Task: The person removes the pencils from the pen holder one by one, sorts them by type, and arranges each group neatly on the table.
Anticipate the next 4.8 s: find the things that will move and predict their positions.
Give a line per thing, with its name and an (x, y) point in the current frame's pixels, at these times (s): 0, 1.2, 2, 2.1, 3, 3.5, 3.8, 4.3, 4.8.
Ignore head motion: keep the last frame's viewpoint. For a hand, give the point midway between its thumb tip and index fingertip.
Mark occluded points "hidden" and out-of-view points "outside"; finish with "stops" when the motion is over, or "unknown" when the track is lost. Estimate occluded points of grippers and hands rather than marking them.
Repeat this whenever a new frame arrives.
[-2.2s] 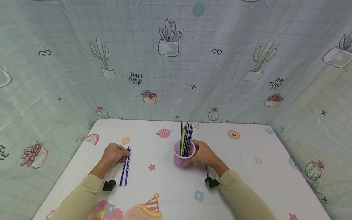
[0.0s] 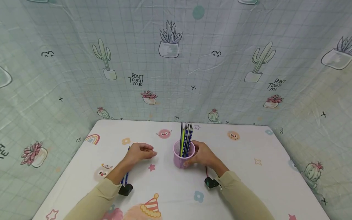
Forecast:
black pencil with silver end: hidden hidden hidden hidden (188, 140) (191, 132) (197, 122) (207, 132) (212, 141)
left hand: (153, 152) (176, 149) (182, 149) stops
right hand: (183, 154) (183, 155) (184, 152) (187, 149) (189, 123) (195, 109) (201, 99) (206, 107) (206, 116)

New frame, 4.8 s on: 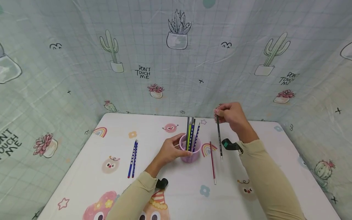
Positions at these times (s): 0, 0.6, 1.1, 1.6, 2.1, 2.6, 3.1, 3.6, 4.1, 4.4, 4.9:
black pencil with silver end: (219, 137) (222, 142) (223, 147) (221, 154) (218, 158) (217, 159) (216, 159) (216, 162) (213, 173) stops
right hand: (214, 111) (214, 119) (214, 125) (213, 131) (212, 135) (212, 140) (211, 142) (212, 141) (208, 138) (202, 140) (190, 148)

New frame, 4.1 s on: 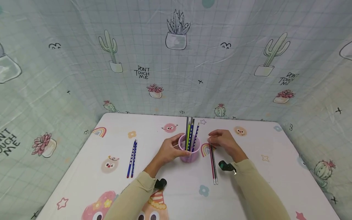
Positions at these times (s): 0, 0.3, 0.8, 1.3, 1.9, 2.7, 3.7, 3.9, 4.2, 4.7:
neon yellow pencil: (188, 137) (188, 137) (188, 137) (188, 137) (188, 137) (192, 133) (178, 128) (176, 126) (171, 130) (162, 135)
left hand: (187, 144) (187, 144) (186, 146) (185, 143) (187, 136) (190, 136) (178, 119) (176, 118) (172, 120) (163, 124)
right hand: (208, 138) (201, 140) (189, 149) stops

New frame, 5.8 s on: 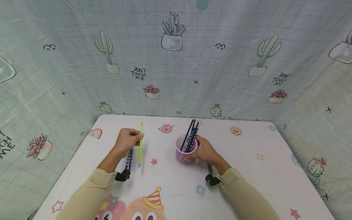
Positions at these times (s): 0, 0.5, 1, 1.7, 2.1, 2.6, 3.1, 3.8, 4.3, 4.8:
neon yellow pencil: (141, 145) (135, 150) (133, 155) (131, 160) (131, 160) (128, 157) stops
left hand: (142, 135) (136, 142) (134, 148) (131, 152) (131, 151) (141, 143) (162, 141) (182, 144) stops
right hand: (185, 149) (186, 148) (186, 148) (185, 148) (186, 148) (185, 148) (186, 148) (185, 148) (186, 147) (193, 127)

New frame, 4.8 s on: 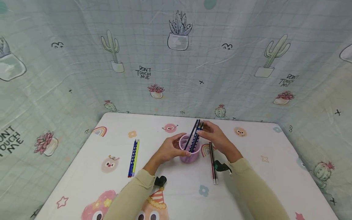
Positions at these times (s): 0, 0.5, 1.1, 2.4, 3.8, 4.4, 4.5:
blue-gray striped pencil: hidden (195, 136) (196, 133) (223, 137) (219, 152) (219, 157) (219, 158)
right hand: (197, 128) (196, 121) (200, 112) (218, 111) (214, 128) (214, 135) (213, 136)

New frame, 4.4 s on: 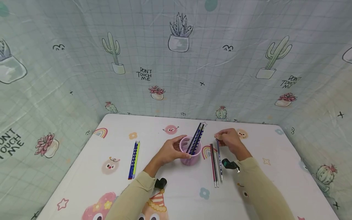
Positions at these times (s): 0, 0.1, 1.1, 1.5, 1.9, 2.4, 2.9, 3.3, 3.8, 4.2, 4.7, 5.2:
blue-gray striped pencil: (219, 159) (219, 161) (218, 164) (217, 165) (217, 166) (217, 166) (217, 170) stops
left hand: (188, 147) (188, 147) (188, 147) (188, 147) (188, 147) (188, 147) (188, 147) (188, 147) (188, 147) (187, 146) (192, 139) (196, 140)
right hand: (214, 137) (214, 137) (213, 143) (212, 144) (212, 145) (214, 146) (214, 145) (204, 145) (191, 150) stops

